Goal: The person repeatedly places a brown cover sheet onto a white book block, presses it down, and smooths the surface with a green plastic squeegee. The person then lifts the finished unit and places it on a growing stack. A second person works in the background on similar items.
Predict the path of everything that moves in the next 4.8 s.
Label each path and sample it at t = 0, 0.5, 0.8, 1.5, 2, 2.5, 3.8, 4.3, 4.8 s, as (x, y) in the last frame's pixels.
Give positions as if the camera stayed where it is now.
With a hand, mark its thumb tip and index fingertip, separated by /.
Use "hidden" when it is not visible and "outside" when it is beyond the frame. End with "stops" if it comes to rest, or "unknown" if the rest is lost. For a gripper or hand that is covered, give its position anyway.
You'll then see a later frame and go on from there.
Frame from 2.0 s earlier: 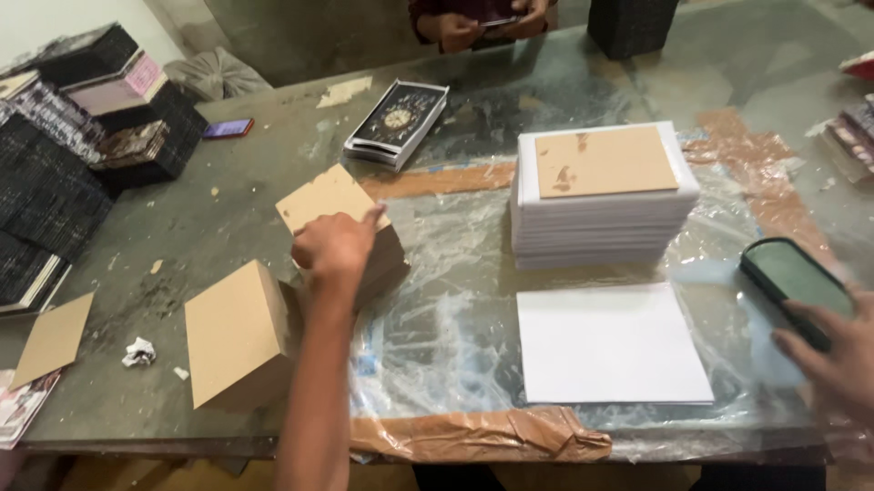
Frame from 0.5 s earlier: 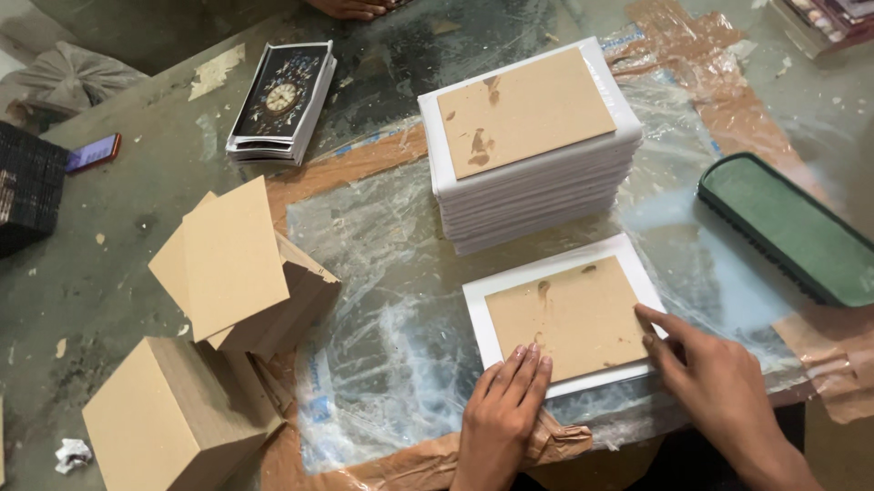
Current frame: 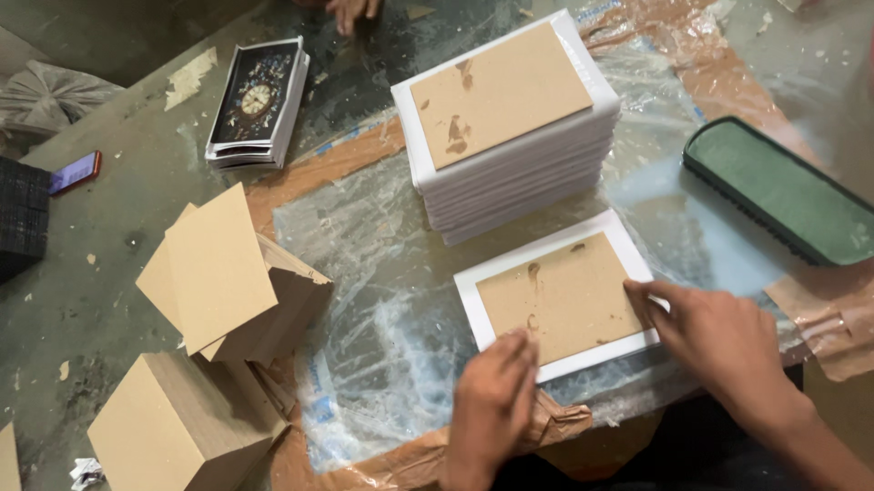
green plastic brush: (781, 188) (781, 188) (781, 188) (781, 188) (781, 188) (781, 188) (712, 257) (442, 337) (761, 208)
brown cardboard sheet: (560, 300) (552, 308) (553, 309) (557, 310) (567, 312) (514, 100) (506, 101) stops
white paper sheet: (560, 300) (560, 300) (560, 300) (562, 309) (567, 313) (516, 105) (508, 104) stops
left hand: (524, 364)/(527, 338) (492, 309)/(453, 283) (491, 310)/(450, 286) (476, 298)/(466, 297) (530, 353)/(463, 288) (459, 137)/(418, 81) (509, 372)/(499, 313) (684, 400)/(668, 352) (267, 277)/(224, 267)
right hand: (641, 308)/(640, 285) (564, 333)/(549, 288) (562, 333)/(549, 289) (563, 329)/(543, 281) (589, 320)/(578, 275) (758, 338)/(746, 298) (676, 291)/(683, 229) (440, 381)/(429, 316) (742, 268)/(738, 224)

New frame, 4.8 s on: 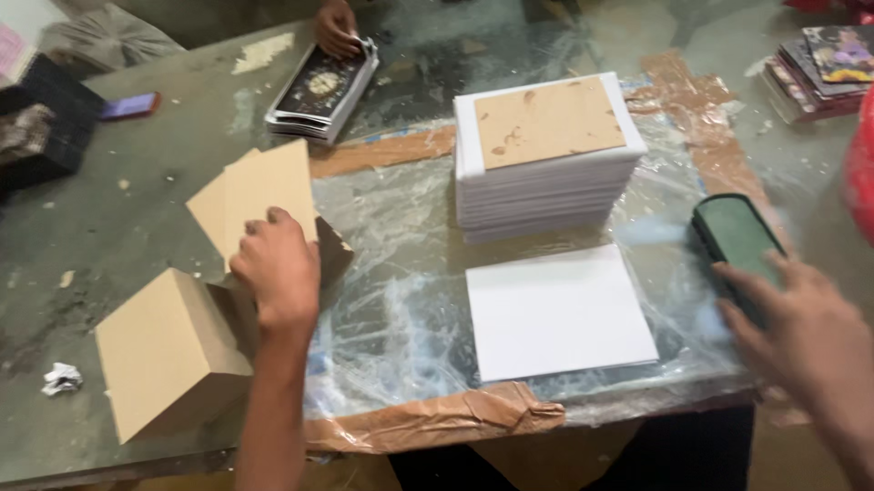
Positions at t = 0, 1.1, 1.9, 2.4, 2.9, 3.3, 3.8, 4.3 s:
green plastic brush: (746, 262) (766, 265) stops
brown cardboard sheet: (270, 211) (560, 314) stops
left hand: (306, 229)/(269, 211) (532, 369)/(533, 322) (531, 356)/(523, 321) (518, 312)/(478, 269) (518, 310)/(465, 269) (516, 311)/(475, 281) (516, 307)/(474, 276) (513, 309)/(470, 272)
right hand: (724, 308)/(725, 270) (618, 327)/(625, 302) (620, 329)/(623, 311) (571, 345)/(568, 305) stops

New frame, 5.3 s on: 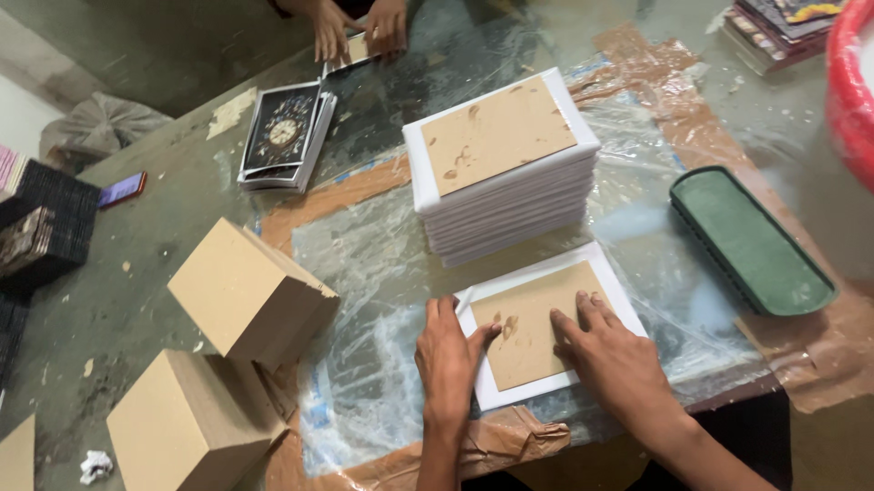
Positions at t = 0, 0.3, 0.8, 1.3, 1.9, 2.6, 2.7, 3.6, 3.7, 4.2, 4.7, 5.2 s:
green plastic brush: (751, 240) (751, 240) (751, 240) (751, 240) (751, 240) (552, 306) (647, 287) (712, 242) (725, 247) (724, 261) stops
brown cardboard sheet: (544, 325) (544, 324) (544, 320) (499, 132) (498, 139) stops
brown cardboard sheet: (225, 285) (225, 285) (225, 285) (225, 285) (225, 285) (225, 285) (225, 285) (225, 285) (225, 285) (198, 263) (204, 260) (328, 238)
white paper sheet: (546, 325) (547, 324) (547, 321) (502, 132) (500, 142) stops
left hand: (496, 324)/(454, 299) (467, 315)/(456, 317) (511, 370)/(464, 309) (449, 169)/(414, 112) (441, 257)/(392, 211) (489, 394)/(465, 309) (491, 386)/(464, 308) (371, 347)/(316, 320) (277, 278)/(212, 279) (245, 254)/(245, 288) (232, 269)/(233, 296) (316, 347)/(309, 322)
right hand: (561, 347)/(555, 308) (562, 346)/(557, 307) (554, 341)/(553, 290) (662, 420)/(662, 365) (723, 371)/(729, 320) (528, 333)/(526, 272) (611, 308)/(620, 246) (690, 270)/(711, 219) (700, 273)/(716, 228) (649, 366)/(636, 313) (629, 403)/(608, 355) (639, 391)/(627, 348)

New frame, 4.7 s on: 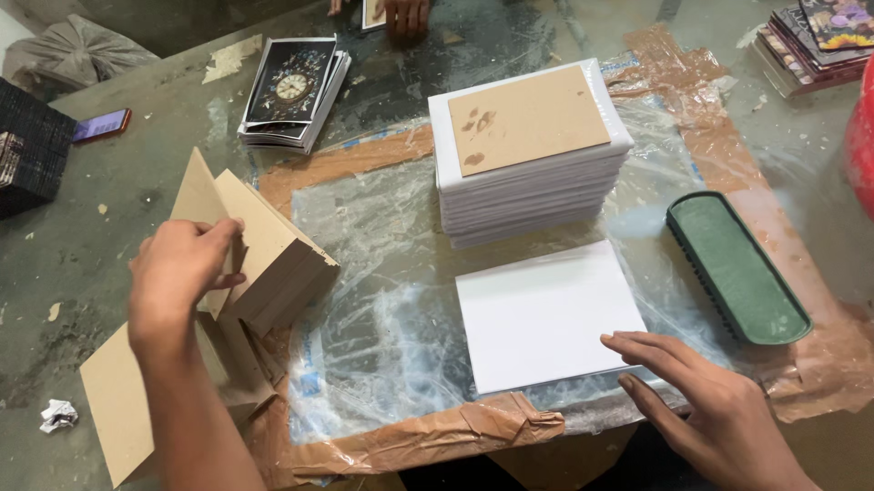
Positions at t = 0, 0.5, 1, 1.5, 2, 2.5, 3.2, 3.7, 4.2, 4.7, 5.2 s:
brown cardboard sheet: (205, 211) (349, 199) (550, 312) (547, 305) (545, 303) (549, 305) (543, 315) (550, 302) (555, 304) (559, 310) (544, 302)
left hand: (231, 224)/(229, 253) (322, 313)/(317, 286) (510, 381)/(525, 336) (508, 381)/(523, 332) (508, 376)/(524, 331) (509, 370)/(526, 330) (482, 303)/(457, 275) (483, 295)/(453, 273) (486, 298)/(459, 286) (479, 294)/(470, 291) (501, 341)/(453, 282)
right hand: (627, 390)/(610, 342) (637, 379)/(629, 337) (621, 332)/(612, 301) (621, 335)/(606, 299) (625, 336)/(601, 297) (625, 331)/(603, 293) (567, 328)/(563, 297) (564, 346)/(547, 307) (559, 346)/(549, 307) (559, 344)/(557, 303) (610, 351)/(595, 323)

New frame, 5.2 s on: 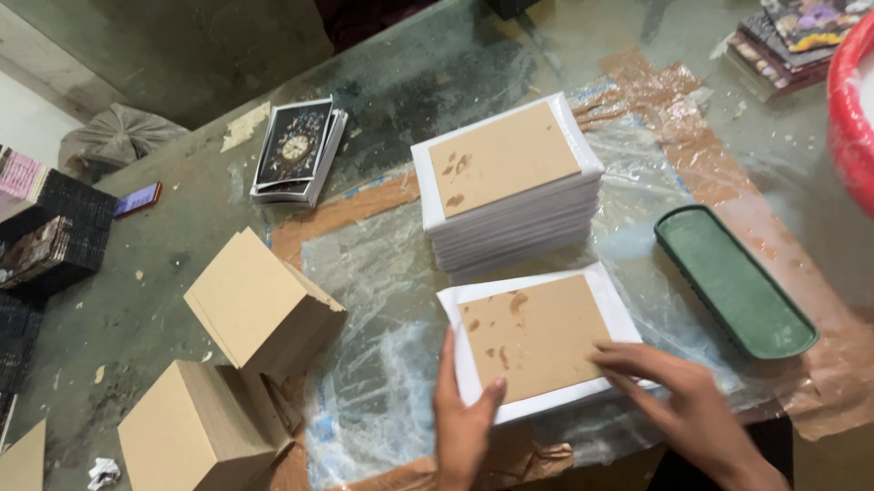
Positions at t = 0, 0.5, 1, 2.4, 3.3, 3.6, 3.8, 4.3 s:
green plastic brush: (735, 281) (735, 281) (735, 281) (701, 235) (602, 311) (654, 311) (504, 347) (699, 267)
brown cardboard sheet: (535, 338) (503, 155) stops
white paper sheet: (538, 340) (506, 158) stops
left hand: (504, 376)/(454, 318) (461, 185)/(446, 144) (475, 271)/(438, 214) (494, 418)/(475, 333) (496, 402)/(474, 327) (646, 436)/(643, 385) (692, 425)/(679, 367) (345, 362)/(294, 341)
right hand: (617, 381)/(600, 353) (729, 398)/(713, 372) (743, 324)/(751, 289) (671, 260)/(699, 214) (582, 369)/(589, 300) (637, 334)/(653, 275) (485, 399)/(506, 315) (677, 300)/(684, 262)

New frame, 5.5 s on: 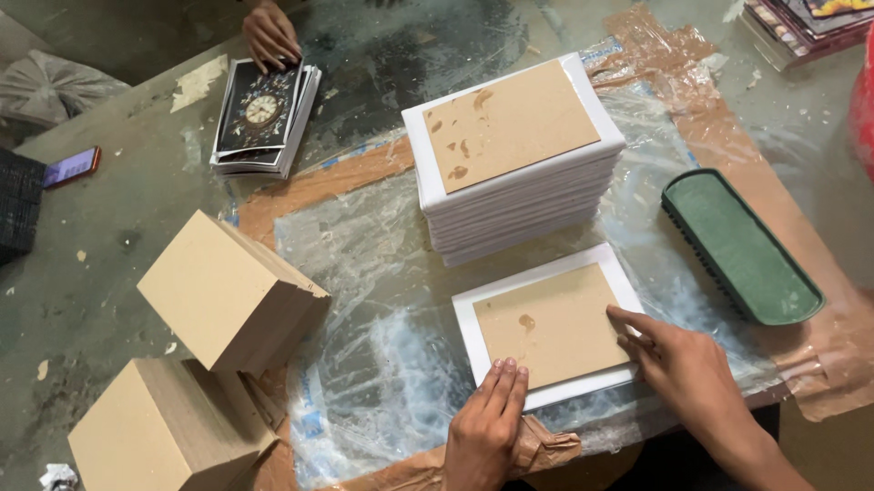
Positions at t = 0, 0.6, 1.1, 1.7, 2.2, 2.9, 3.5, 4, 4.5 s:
left hand: (511, 404)/(519, 368) (508, 406)/(517, 372) (504, 405)/(518, 370) (512, 397)/(521, 372) (523, 400)/(526, 377) (488, 328)/(453, 297) (490, 329)/(454, 306) (483, 336)/(461, 342) (517, 411)/(469, 376)
right hand: (623, 342)/(616, 307) (620, 349)/(609, 313) (608, 353)/(605, 317) (607, 355)/(603, 322) (615, 351)/(609, 320) (556, 359)/(547, 314) (555, 361)/(546, 316) stops

